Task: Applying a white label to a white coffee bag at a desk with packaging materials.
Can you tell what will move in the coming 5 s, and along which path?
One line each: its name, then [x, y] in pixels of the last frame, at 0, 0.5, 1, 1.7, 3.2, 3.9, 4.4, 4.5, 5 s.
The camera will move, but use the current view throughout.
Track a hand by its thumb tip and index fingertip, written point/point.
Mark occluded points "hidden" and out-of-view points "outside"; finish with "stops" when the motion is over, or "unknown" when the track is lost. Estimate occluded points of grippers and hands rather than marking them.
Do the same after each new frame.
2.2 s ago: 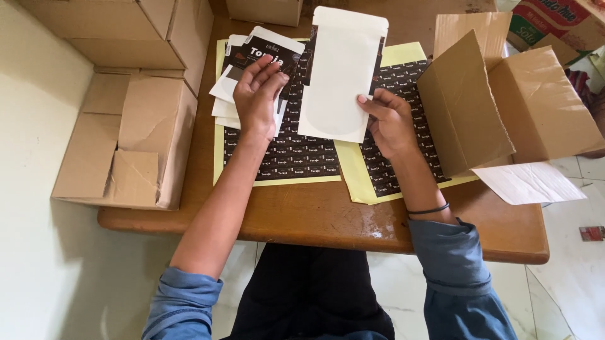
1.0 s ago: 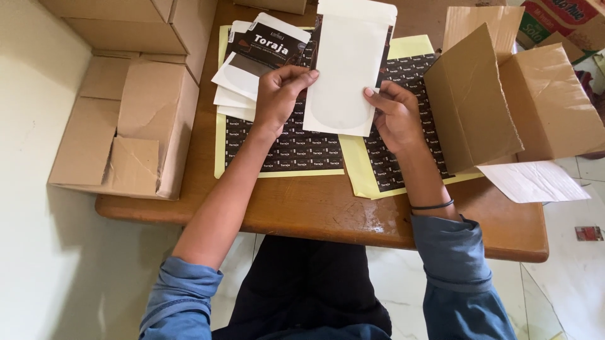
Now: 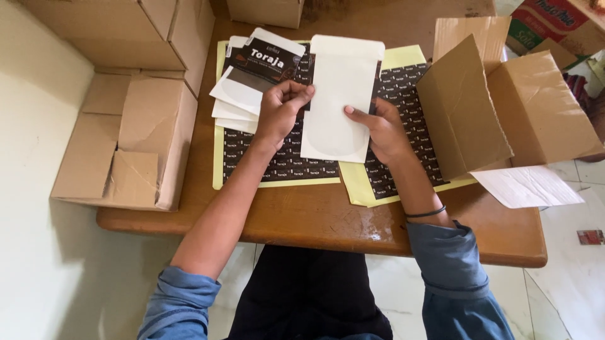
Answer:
white coffee pouch with dark label edges: [340, 99] [352, 89] [338, 71] [340, 70] [338, 87] [337, 97] [337, 104] [337, 106] [338, 117]
left hand: [315, 88]/[311, 91] [340, 123]/[333, 115] [332, 105]/[324, 101] [336, 114]/[328, 107] [338, 116]/[333, 111] [332, 114]/[322, 110] [339, 114]/[328, 114] [341, 120]/[330, 116] [342, 119]/[331, 115]
right hand: [340, 107]/[347, 104] [352, 96]/[355, 93] [339, 118]/[339, 108] [341, 119]/[341, 109] [344, 114]/[345, 106] [340, 118]/[342, 108] [342, 120]/[343, 106] [344, 118]/[345, 109] [343, 117]/[344, 112]

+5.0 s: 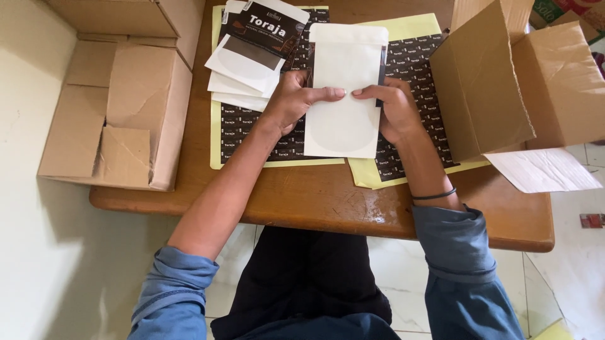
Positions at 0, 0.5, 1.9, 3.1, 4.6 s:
white coffee pouch with dark label edges: [345, 91] [345, 102] [338, 127] [344, 124] [342, 118]
left hand: [350, 93]/[338, 88] [347, 98]/[337, 90] [341, 84]/[332, 86] [341, 76]/[333, 76] [315, 55]/[320, 87]
right hand: [351, 91]/[352, 85] [349, 94]/[351, 87] [347, 84]/[350, 84] [353, 76]/[357, 81] [385, 67]/[368, 83]

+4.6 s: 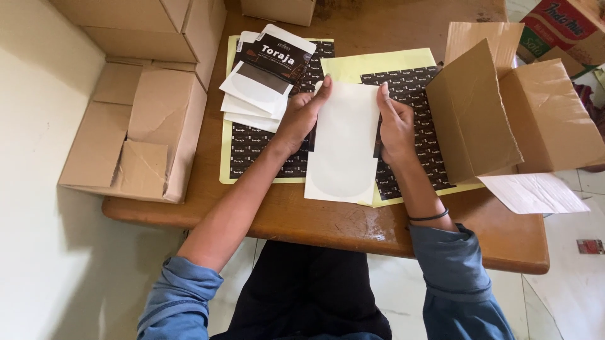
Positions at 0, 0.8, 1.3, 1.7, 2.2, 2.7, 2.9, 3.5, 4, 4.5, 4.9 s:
left hand: [322, 84]/[326, 112] [332, 87]/[324, 113] [333, 86]/[324, 112] [328, 84]/[322, 115] [327, 81]/[318, 115] [334, 87]/[317, 120] [346, 99]/[335, 114] [350, 101]/[344, 105] [348, 100]/[340, 105] [345, 105]/[337, 107] [349, 98]/[344, 100]
right hand: [386, 96]/[369, 110] [376, 96]/[365, 115] [378, 95]/[367, 110] [374, 92]/[362, 101] [374, 96]/[368, 104] [361, 101]/[362, 105] [361, 100]/[363, 103] [357, 103]/[362, 104] [359, 98]/[363, 104] [355, 105]/[359, 109] [360, 99]/[364, 105]

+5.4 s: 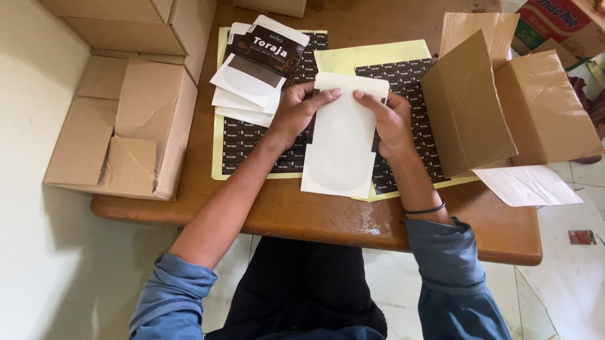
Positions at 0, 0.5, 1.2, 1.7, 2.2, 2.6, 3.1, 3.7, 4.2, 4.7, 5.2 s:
white coffee pouch with dark label edges: [343, 134] [353, 121] [342, 111] [337, 117] [335, 117] [330, 113] [325, 108] [323, 103] [318, 97] [316, 95] [334, 107]
left hand: [342, 90]/[337, 91] [359, 126]/[350, 116] [346, 99]/[335, 107] [344, 97]/[334, 94] [344, 92]/[332, 92] [336, 84]/[324, 87] [330, 80]/[317, 85] [323, 79]/[320, 77] [316, 73]/[310, 75] [313, 72]/[307, 68] [298, 58]/[303, 56]
right hand: [352, 91]/[356, 95] [374, 79]/[369, 84] [344, 100]/[351, 101] [356, 81]/[346, 89] [373, 84]/[366, 87] [366, 86]/[364, 91] [364, 90]/[363, 91] [359, 94]/[360, 96] [352, 100]/[353, 100] [347, 107]/[351, 106] [345, 108]/[345, 97]

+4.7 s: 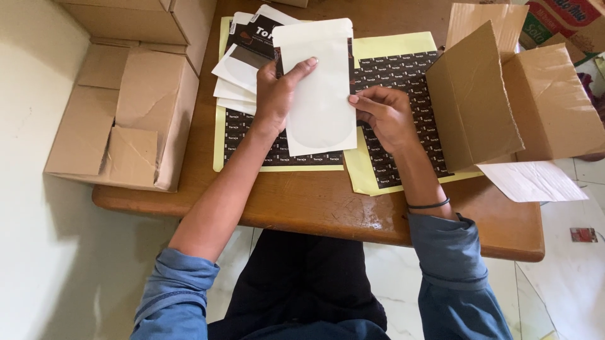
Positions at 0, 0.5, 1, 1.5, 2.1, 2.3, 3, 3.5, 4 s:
white coffee pouch with dark label edges: [319, 87] [336, 100] [338, 99] [343, 94] [348, 83] [353, 78] [352, 55] [345, 48] [349, 44]
left hand: [316, 63]/[310, 59] [301, 48]/[306, 47] [308, 56]/[311, 75] [318, 62]/[308, 90] [324, 69]/[305, 97] [335, 79]/[311, 101] [339, 108]/[328, 104] [345, 109]/[334, 100] [338, 95]/[335, 86]
right hand: [350, 100]/[354, 99] [348, 101]/[348, 90] [350, 100]/[351, 89] [356, 95]/[356, 80] [362, 89]/[362, 74] [368, 86]/[370, 74] [346, 113]/[349, 92] [344, 112]/[348, 94] [354, 92]/[352, 85]

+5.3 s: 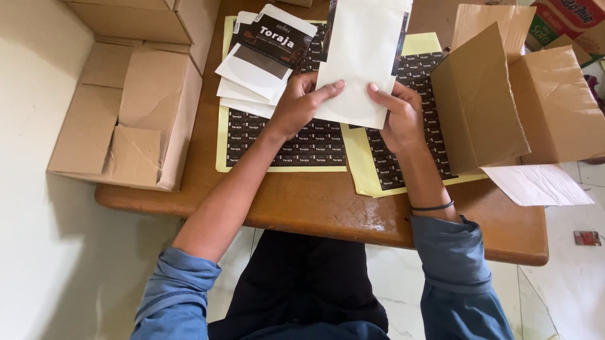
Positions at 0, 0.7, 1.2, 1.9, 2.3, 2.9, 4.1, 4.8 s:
white coffee pouch with dark label edges: [360, 56] [359, 59] [355, 75] [354, 88] [351, 95] [348, 112] [349, 135] [349, 126]
left hand: [344, 85]/[343, 87] [342, 83]/[340, 87] [342, 86]/[340, 85] [352, 94]/[340, 101] [356, 100]/[344, 104] [346, 105]/[341, 87] [352, 92]/[344, 96] [342, 84]/[343, 79]
right hand: [365, 87]/[365, 82] [367, 83]/[367, 80] [361, 88]/[361, 84] [371, 86]/[367, 85] [356, 91]/[359, 86] [356, 103]/[360, 83] [354, 94]/[360, 96] [370, 87]/[372, 86]

